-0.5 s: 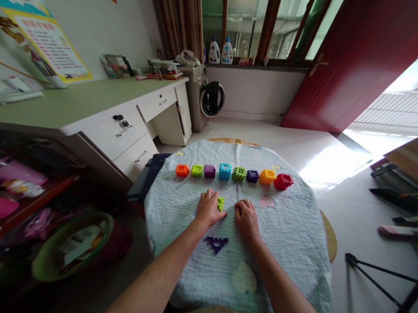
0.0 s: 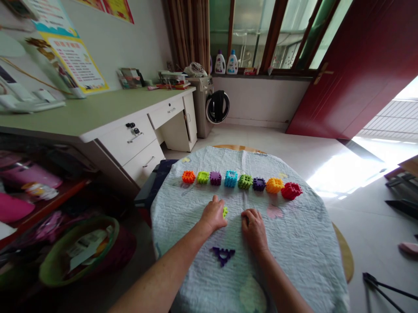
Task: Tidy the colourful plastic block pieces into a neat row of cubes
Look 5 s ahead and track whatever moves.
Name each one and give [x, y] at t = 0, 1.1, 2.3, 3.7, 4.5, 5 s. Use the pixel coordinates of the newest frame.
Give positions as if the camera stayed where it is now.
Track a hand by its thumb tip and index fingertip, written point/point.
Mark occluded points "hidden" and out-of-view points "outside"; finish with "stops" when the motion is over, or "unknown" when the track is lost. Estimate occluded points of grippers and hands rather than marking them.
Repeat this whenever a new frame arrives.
small lime green block piece: [225, 212] hidden [202, 175] hidden hidden hidden
dark purple triangular block piece: [223, 255] [223, 255] [223, 255] [235, 230] [263, 191] [262, 191]
left hand: [222, 221]/[223, 210] [221, 220]/[225, 218] [200, 179]/[208, 160] [209, 215]/[212, 208] stops
right hand: [245, 219]/[241, 218] [246, 219]/[241, 218] [246, 219]/[241, 218] [236, 231]/[233, 229] [264, 189]/[268, 190] [264, 183]/[269, 188]

